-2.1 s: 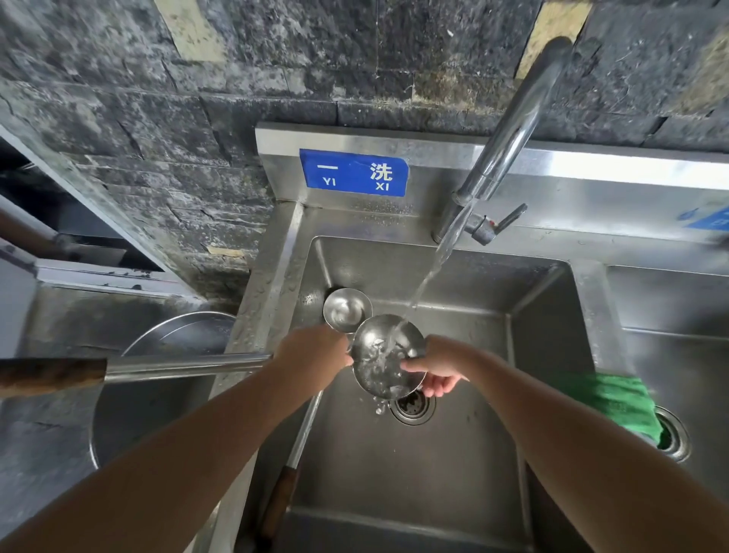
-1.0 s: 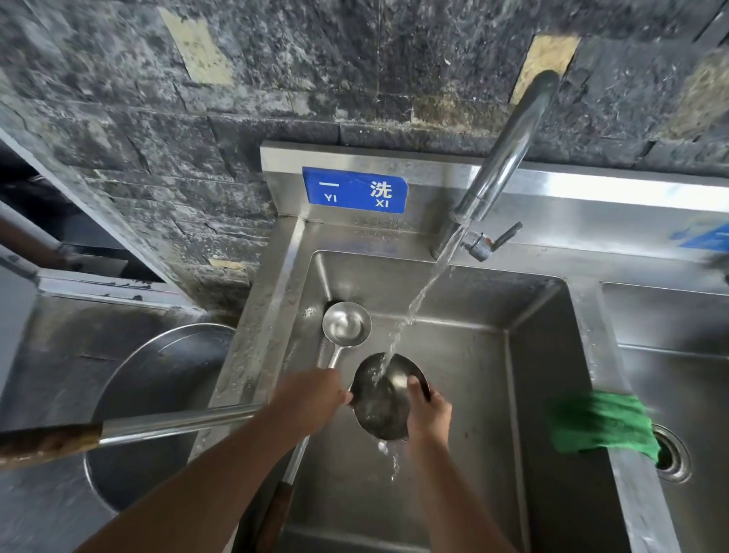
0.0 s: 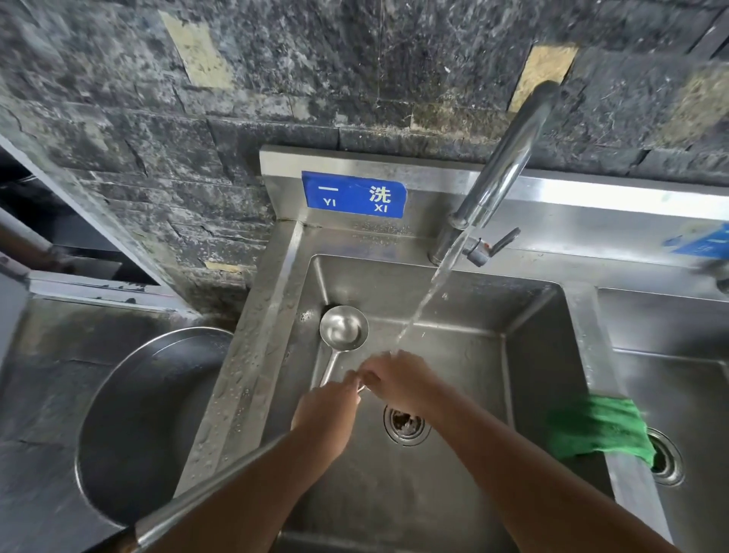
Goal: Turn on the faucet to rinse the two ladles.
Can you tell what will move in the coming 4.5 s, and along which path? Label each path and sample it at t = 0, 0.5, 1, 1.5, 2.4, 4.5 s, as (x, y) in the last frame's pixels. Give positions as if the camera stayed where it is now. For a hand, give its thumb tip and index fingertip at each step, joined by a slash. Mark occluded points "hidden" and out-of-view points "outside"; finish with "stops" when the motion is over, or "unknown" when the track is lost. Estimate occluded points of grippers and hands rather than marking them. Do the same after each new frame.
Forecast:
large steel ladle with wooden handle: (251, 459) (366, 373) (343, 444) (372, 422) (379, 416) (388, 388)
left hand: (357, 390)/(353, 376) (360, 375)/(348, 403) (385, 376)/(392, 396) (372, 435)/(373, 440) (381, 445)/(386, 437) (465, 230)/(452, 210)
right hand: (363, 372)/(365, 381) (448, 344)/(424, 348) (383, 366)/(358, 382) (410, 356)/(404, 355) (378, 409)/(375, 410) (472, 249)/(473, 240)

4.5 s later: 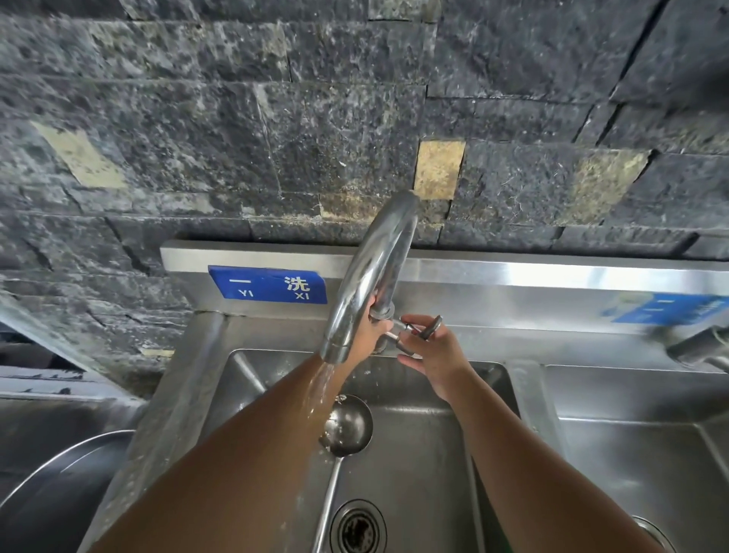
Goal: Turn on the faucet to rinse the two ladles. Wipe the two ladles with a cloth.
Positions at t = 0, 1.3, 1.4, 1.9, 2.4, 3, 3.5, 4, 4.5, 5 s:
left hand: (385, 321)/(374, 296) (390, 323)/(383, 298) (390, 323)/(381, 294) (392, 325)/(379, 294) (349, 369)/(350, 350) (246, 527)/(244, 506) (241, 551)/(244, 552) outside outside outside
right hand: (400, 337)/(402, 326) (391, 326)/(397, 321) (392, 327)/(398, 321) (392, 326)/(399, 322) (378, 382)/(397, 373) (267, 523)/(267, 516) (245, 539)/(241, 528) outside/(237, 547) outside (370, 543)/(358, 524)

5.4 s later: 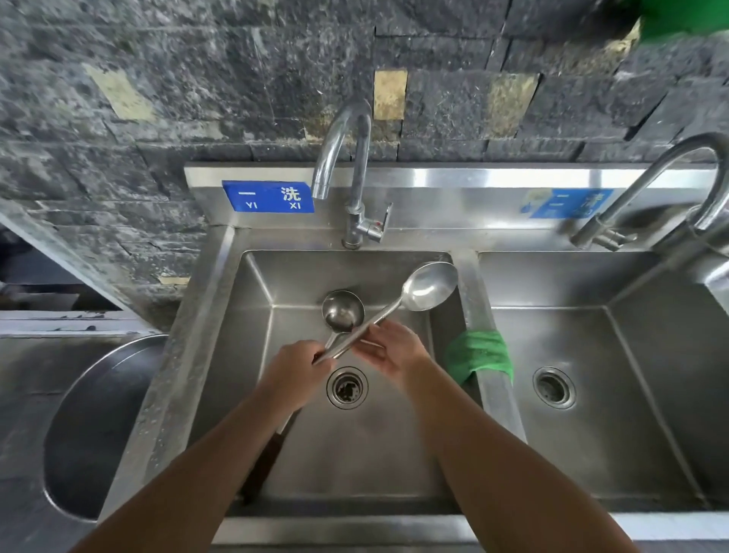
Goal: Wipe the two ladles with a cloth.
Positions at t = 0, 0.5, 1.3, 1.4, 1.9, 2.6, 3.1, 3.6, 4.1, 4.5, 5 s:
small steel ladle with wooden handle: (335, 349) (385, 358) (354, 364) (345, 361) (294, 364) (305, 380) (311, 357) (334, 344) (330, 354) (291, 375) (314, 358)
green cloth: (478, 355) (471, 356) (470, 354) (442, 357) (390, 312) (371, 298) (429, 281) (346, 328) (350, 335) (409, 308) (327, 349)
left hand: (331, 359)/(321, 373) (369, 370)/(364, 386) (351, 364)/(348, 380) (349, 358)/(348, 374) (314, 355)/(313, 372) (311, 380)/(300, 408) (269, 396)/(259, 395) (293, 384)/(287, 389) (284, 393)/(277, 398) (245, 410)/(236, 414) (279, 394)/(271, 402)
right hand: (367, 331)/(361, 326) (481, 345)/(505, 336) (482, 338)/(471, 342) (467, 340)/(448, 344) (395, 323)/(379, 308) (371, 295)/(356, 291) (421, 288)/(424, 276) (322, 315)/(357, 325) (323, 326)/(349, 331) (393, 295)/(406, 305) (291, 347)/(332, 348)

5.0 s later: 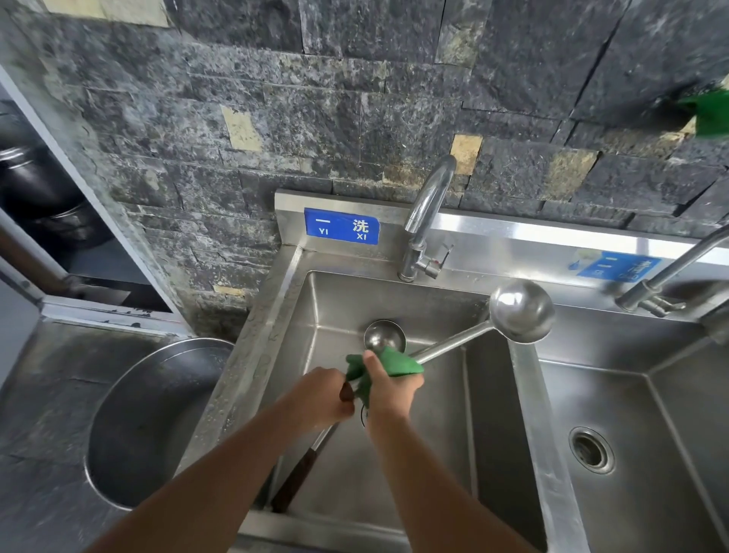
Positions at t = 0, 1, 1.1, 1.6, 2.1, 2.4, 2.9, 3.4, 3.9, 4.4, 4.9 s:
small steel ladle with wooden handle: (393, 367) (351, 373) (348, 377) (366, 362) (371, 382) (300, 397) (286, 401) (291, 406) (338, 379) (270, 412) (263, 414)
green cloth: (383, 368) (444, 345) (437, 351) (403, 383) (436, 349) (413, 364) (402, 369) (413, 399) (471, 349) (409, 367) (454, 380)
left hand: (347, 400)/(340, 406) (315, 398)/(290, 400) (329, 389)/(304, 397) (378, 355)/(355, 379) (380, 380)/(355, 396) (365, 379)/(338, 392) (360, 393)/(329, 403) (363, 388)/(339, 404) (339, 382)/(333, 388) (371, 392)/(347, 394) (371, 401)/(346, 398)
right hand: (362, 358)/(394, 365) (443, 323)/(449, 336) (435, 329)/(442, 340) (411, 361)/(408, 367) (449, 325)/(447, 328) (407, 341)/(409, 349) (408, 380)/(393, 358) (404, 385)/(406, 383) (472, 335)/(469, 338) (383, 336)/(395, 350) (434, 356)/(438, 368)

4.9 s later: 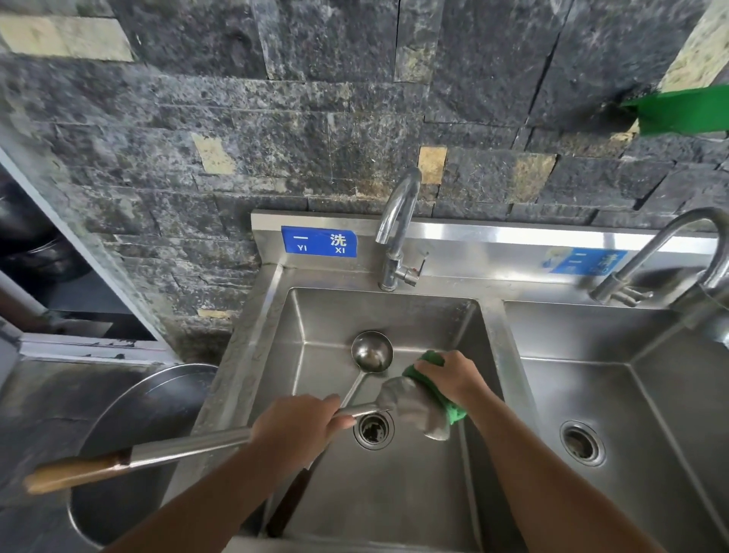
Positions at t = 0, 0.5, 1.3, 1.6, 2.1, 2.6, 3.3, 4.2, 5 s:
large steel ladle with wooden handle: (352, 390) (352, 390) (352, 390) (352, 390) (352, 390) (352, 390) (352, 390) (348, 432) (397, 422)
small steel ladle with wooden handle: (245, 436) (252, 435) (320, 446) (309, 409) (292, 394) (291, 391) (282, 396) (293, 405) (293, 405)
green cloth: (436, 385) (392, 377) (358, 403) (348, 383) (315, 399) (310, 412) (295, 453) (362, 468) (389, 468)
left hand: (353, 412)/(329, 412) (351, 404)/(326, 412) (353, 373)/(359, 410) (321, 424)/(321, 437) (301, 415)/(306, 430) (300, 421)/(301, 430) (282, 463)/(283, 441) (320, 486)/(317, 482) (380, 497)/(375, 492)
right hand: (415, 363)/(420, 374) (389, 384)/(396, 377) (350, 376)/(353, 398) (340, 362)/(344, 370) (311, 375)/(317, 392) (303, 399)/(306, 403) (275, 440)/(284, 448) (366, 448)/(365, 454) (381, 460)/(372, 456)

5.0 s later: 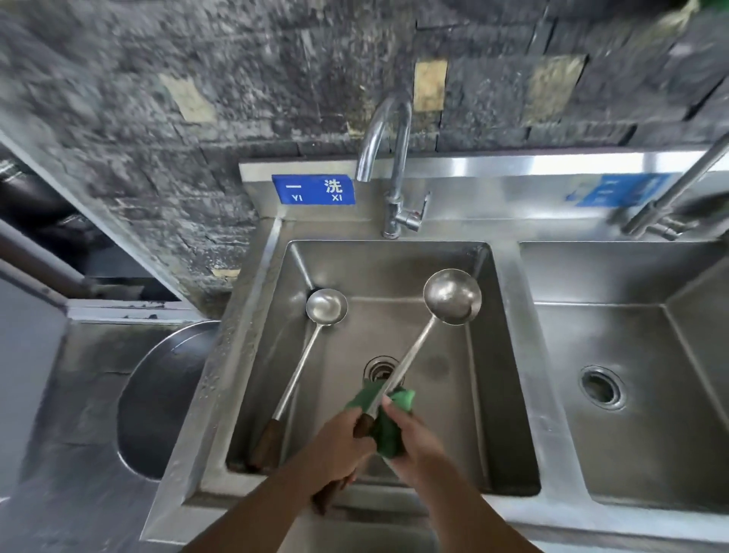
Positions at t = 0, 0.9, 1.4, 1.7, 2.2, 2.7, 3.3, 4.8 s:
large steel ladle with wooden handle: (399, 371) (315, 369) (323, 373) (359, 346) (318, 381) (295, 396) (302, 411) (310, 395)
green cloth: (386, 415) (385, 345) (423, 336) (338, 369) (411, 347) (361, 366) (401, 381) (427, 319)
left hand: (374, 443)/(368, 438) (270, 399)/(269, 391) (266, 394)/(261, 397) (306, 387)/(302, 387) (265, 424)/(257, 423) (356, 361)/(337, 387) (362, 368)/(356, 383) (364, 363)/(357, 378)
right hand: (377, 408)/(370, 404) (382, 330)/(390, 335) (426, 318)/(424, 327) (334, 351)/(332, 360) (403, 331)/(411, 336) (353, 343)/(357, 358) (420, 345)/(405, 359) (418, 344)/(425, 316)

